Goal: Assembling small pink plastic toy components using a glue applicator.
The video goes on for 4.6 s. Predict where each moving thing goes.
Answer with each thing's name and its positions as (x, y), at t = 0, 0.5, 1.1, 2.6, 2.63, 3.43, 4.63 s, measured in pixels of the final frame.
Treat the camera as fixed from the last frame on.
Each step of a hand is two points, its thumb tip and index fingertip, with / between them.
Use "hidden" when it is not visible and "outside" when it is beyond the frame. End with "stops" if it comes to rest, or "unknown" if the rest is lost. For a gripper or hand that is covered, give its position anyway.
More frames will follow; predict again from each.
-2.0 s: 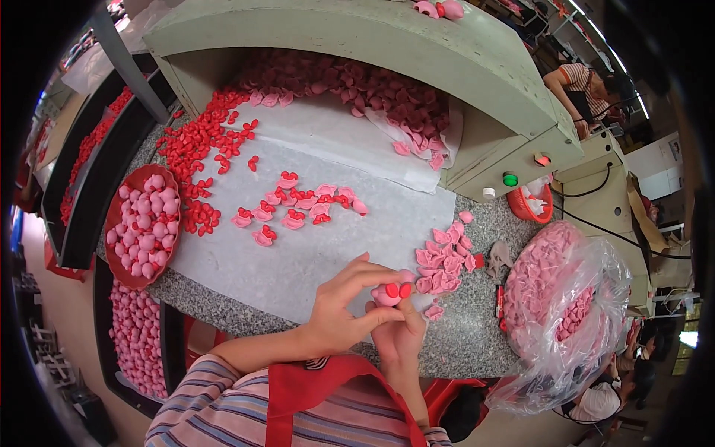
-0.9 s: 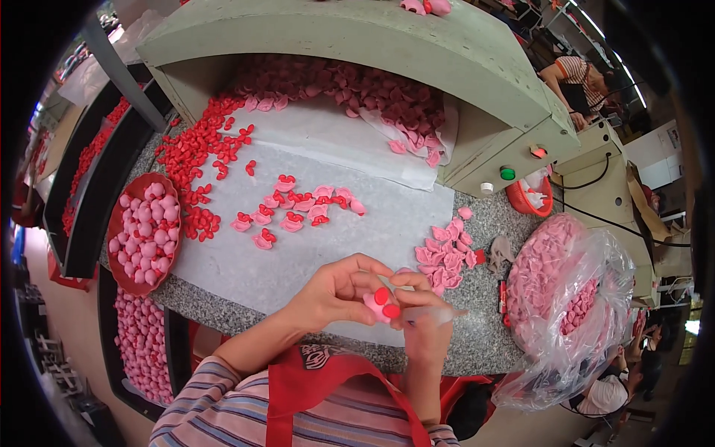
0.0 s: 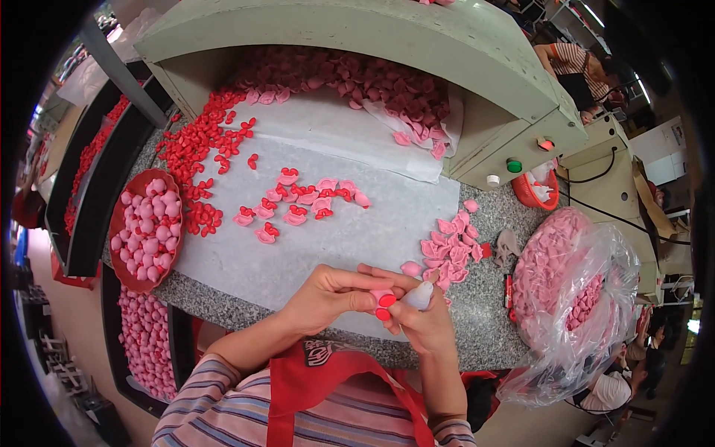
pink toy figure with red feet: (382, 303) (379, 294) (378, 294) (374, 296) (374, 296) (373, 290) (379, 276)
small translucent glue bottle: (418, 297) (414, 295) (413, 294) (411, 295) (411, 296) (410, 318) (413, 303)
left hand: (372, 300)/(388, 283) (372, 291)/(385, 259) (369, 291)/(388, 263) (366, 295)/(388, 262) (366, 295)/(388, 261) (372, 310)/(384, 271) (381, 288)/(383, 261)
right hand: (385, 302)/(374, 272) (384, 298)/(378, 271) (382, 297)/(380, 272) (377, 305)/(377, 276) (377, 305)/(378, 276) (361, 324)/(395, 283) (379, 301)/(388, 266)

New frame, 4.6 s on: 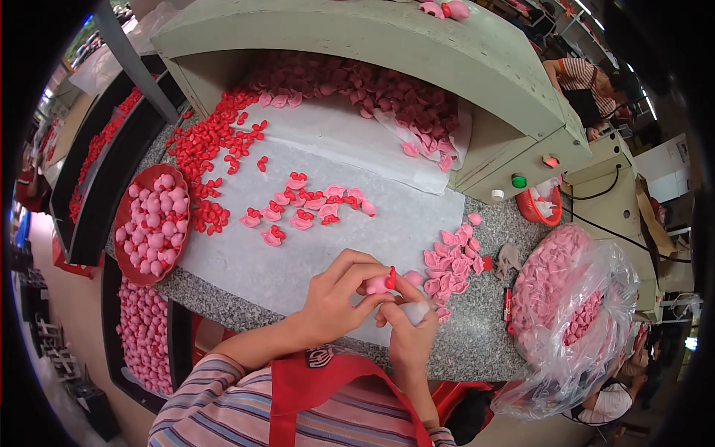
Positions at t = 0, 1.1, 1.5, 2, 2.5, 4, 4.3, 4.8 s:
pink toy figure with red feet: (381, 284) (376, 272) (370, 285) (291, 258) hidden hidden hidden hidden
small translucent glue bottle: (413, 312) (420, 306) (411, 317) (370, 281) (399, 246) (409, 339) stops
pink toy half with red feet: (368, 208) (368, 208) (368, 208) (368, 208) (372, 236) (379, 282) stops
left hand: (382, 296)/(386, 269) (359, 269)/(378, 257) (358, 292)/(374, 263) (294, 264)/(294, 244) (334, 255)/(334, 228) (361, 266)/(385, 262) unknown
right hand: (380, 308)/(391, 275) (380, 295)/(398, 269) (375, 300)/(389, 285) (348, 277)/(353, 264) (375, 243)/(385, 238) (397, 330)/(413, 314) stops

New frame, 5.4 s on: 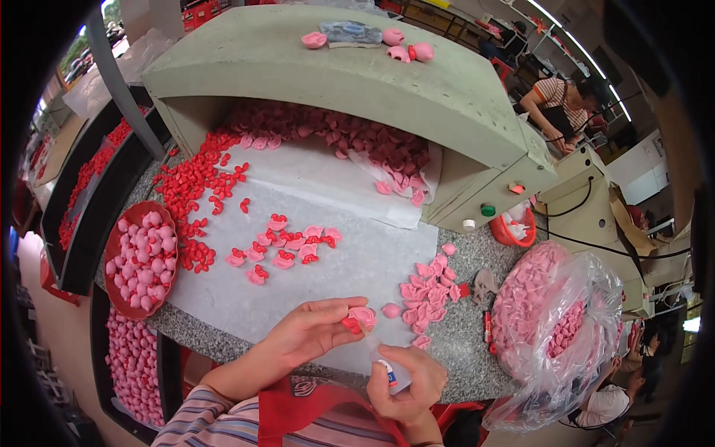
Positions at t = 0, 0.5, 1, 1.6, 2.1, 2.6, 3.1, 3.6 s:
small translucent glue bottle: (390, 370) (393, 366) (404, 365) (405, 361) (405, 365) (404, 365) (400, 365) (393, 365)
pink toy half with red feet: (359, 320) (362, 316) (359, 318) (355, 309) (353, 310) (351, 310) stops
left hand: (343, 305)/(365, 300) (345, 306)/(366, 299) (339, 309)/(360, 297) (331, 305)/(353, 288) unknown
right hand: (379, 364)/(387, 349) (383, 360)/(392, 346) (392, 355)/(404, 341) (396, 353)/(408, 339) (394, 358)/(407, 343) (393, 357)/(405, 343) (388, 359)/(399, 345) (381, 361)/(390, 345)

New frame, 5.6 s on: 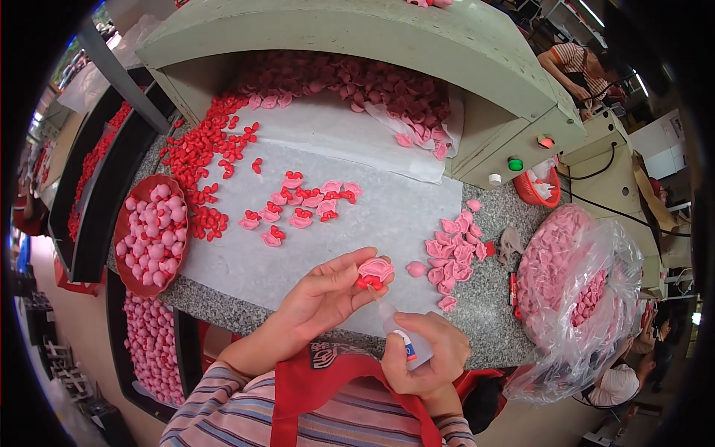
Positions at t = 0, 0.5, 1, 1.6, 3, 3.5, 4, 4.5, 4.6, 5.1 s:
small translucent glue bottle: (407, 341) (490, 305) (434, 309) (408, 288) (421, 327) (421, 330) (424, 332) (420, 315) (418, 315) (427, 307)
pink toy half with red feet: hidden (365, 266) (362, 270) (340, 250) (387, 290) (388, 291) (388, 295) (381, 299) (381, 298) (384, 292)
pink toy half shell: (447, 303) (447, 303) (401, 301) (391, 278) (393, 290) (392, 291) (392, 294) (386, 300) (386, 299) (387, 293)
right hand: (394, 330)/(407, 313) (480, 313)/(490, 298) (409, 301)/(414, 298) (396, 284)/(402, 270) (388, 303)/(403, 289) (386, 305)/(402, 292) (386, 307)/(401, 297) (373, 317)/(394, 286) (370, 318)/(394, 289) (381, 308)/(400, 290)

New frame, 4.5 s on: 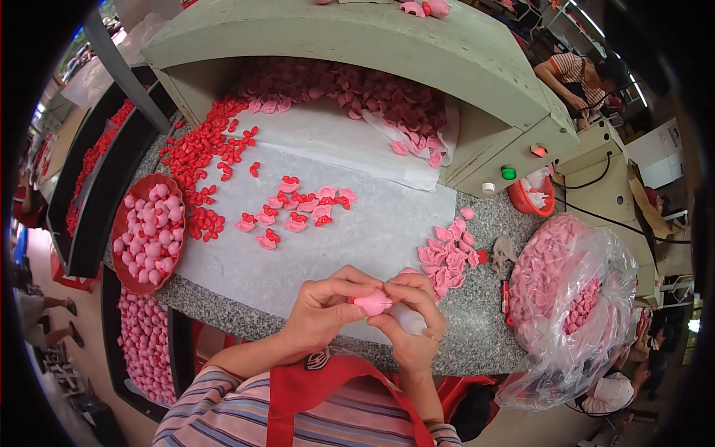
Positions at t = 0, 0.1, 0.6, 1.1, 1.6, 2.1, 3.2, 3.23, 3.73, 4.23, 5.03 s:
small translucent glue bottle: (410, 320) (409, 319) (417, 312) (399, 316) (395, 323) (390, 322) (391, 331) (391, 331) (388, 326) (387, 325) (381, 323)
pink toy half with red feet: (372, 303) (372, 302) (375, 296) (369, 286) (361, 293) (360, 290) (359, 300) (359, 300) (356, 294) stops
pink toy half shell: (377, 304) (377, 303) (378, 298) (364, 284) (355, 291) (355, 287) (352, 297) (352, 297) (349, 291) stops
left hand: (360, 312)/(370, 289) (359, 310)/(368, 290) (365, 311)/(371, 285) (356, 289)/(373, 264) (360, 307)/(366, 280) (359, 300)/(365, 281) (352, 321)/(364, 292) (353, 321)/(364, 291) (349, 308)/(361, 289) (347, 304)/(361, 287) (343, 298)/(360, 282)
right hand: (364, 320)/(385, 291) (361, 322)/(385, 294) (372, 312)/(392, 294) (360, 305)/(386, 285) (362, 308)/(381, 291) (362, 307)/(378, 289) (355, 318)/(375, 302) (355, 318)/(375, 302) (352, 313)/(373, 297) (355, 309)/(371, 292) (351, 305)/(368, 290)

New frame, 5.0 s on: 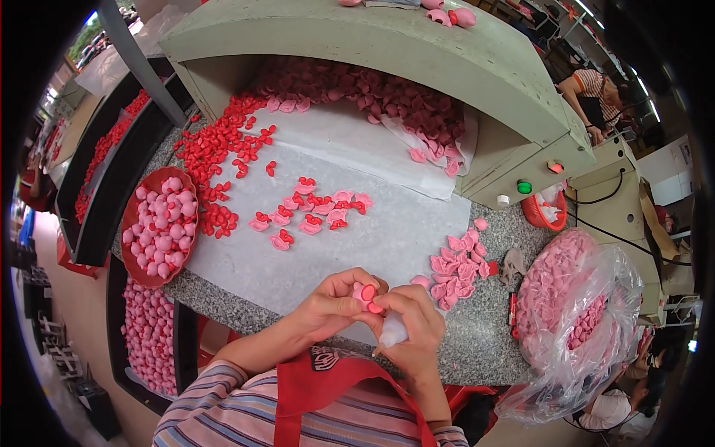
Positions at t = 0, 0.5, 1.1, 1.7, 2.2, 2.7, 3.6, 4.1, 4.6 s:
small translucent glue bottle: (392, 331) (402, 331) (403, 330) (417, 308) (410, 311) (403, 304) (409, 280) (402, 294) (387, 295)
pink toy half with red feet: (366, 296) (366, 291) (367, 290) (375, 301) (372, 307) (364, 316) (268, 231) hidden hidden
pink toy half shell: (359, 293) (364, 294) (364, 292) (371, 296) (371, 302) (362, 312) (265, 229) hidden hidden
pink toy half with red feet: (281, 240) (281, 240) (281, 240) (281, 240) (281, 240) (281, 240) (284, 238) (286, 237) (357, 278)
left hand: (356, 304)/(373, 289) (348, 293)/(363, 287) (352, 292)/(367, 286) (365, 309)/(385, 283) (361, 321)/(384, 290) (359, 332)/(382, 298) (273, 236)/(265, 209) (292, 247)/(273, 231) (351, 293)/(356, 270)
right hand: (364, 311)/(382, 297) (364, 309)/(386, 304) (370, 305)/(385, 304) (383, 309)/(384, 270) (376, 318)/(377, 277) (376, 316)/(368, 286) (379, 281)/(379, 258) (373, 295)/(373, 279) (358, 298)/(361, 273)

